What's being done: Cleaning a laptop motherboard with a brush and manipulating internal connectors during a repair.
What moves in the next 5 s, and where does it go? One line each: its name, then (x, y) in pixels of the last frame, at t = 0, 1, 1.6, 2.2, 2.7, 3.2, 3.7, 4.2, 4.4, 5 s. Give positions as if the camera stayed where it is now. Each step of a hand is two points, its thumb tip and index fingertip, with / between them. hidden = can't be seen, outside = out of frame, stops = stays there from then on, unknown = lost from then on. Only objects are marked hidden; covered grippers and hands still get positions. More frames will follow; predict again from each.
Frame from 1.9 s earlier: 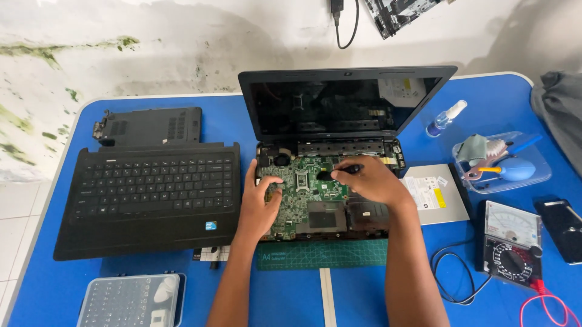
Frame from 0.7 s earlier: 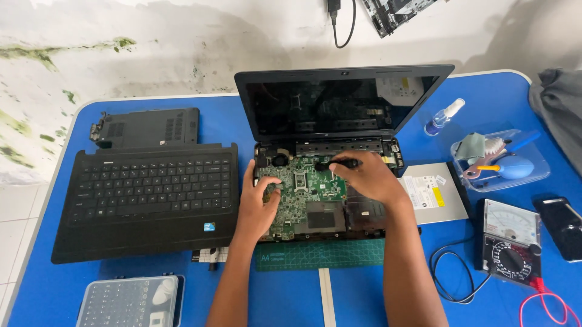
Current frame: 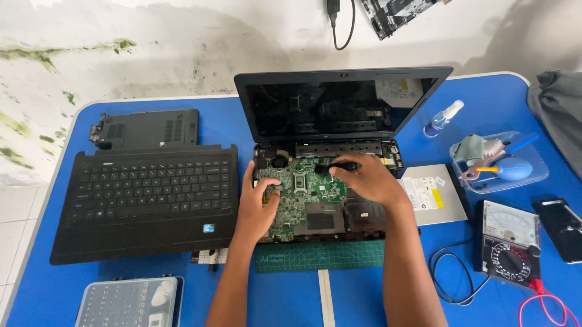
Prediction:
right hand: (331, 169)/(329, 167) (331, 170)/(328, 169) (328, 176)/(326, 176) (331, 172)/(328, 170) (330, 168)/(329, 169) (328, 177)/(327, 179) (330, 170)/(328, 170) (331, 174)/(329, 177) (332, 173)/(330, 176) (333, 170)/(331, 173)

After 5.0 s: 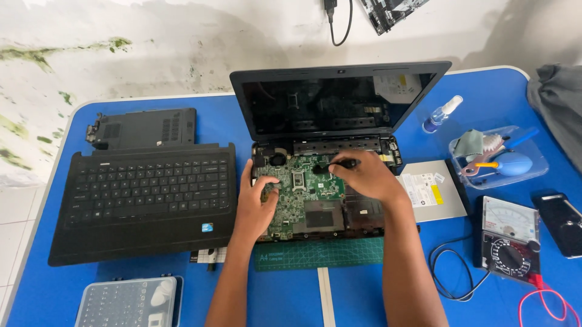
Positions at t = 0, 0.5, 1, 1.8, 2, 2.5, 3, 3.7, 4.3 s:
small black cleaning brush: (334, 166) (335, 163) (334, 164) (335, 164) (335, 160) (332, 179) (331, 168) (321, 176) (324, 170)
right hand: (331, 168)/(329, 171) (332, 163)/(330, 164) (330, 168)/(330, 166) (330, 166)/(332, 166) (333, 164)/(332, 162) (326, 179)/(326, 181) (327, 172)/(326, 172) (313, 177)/(313, 179) (318, 169)/(319, 174)

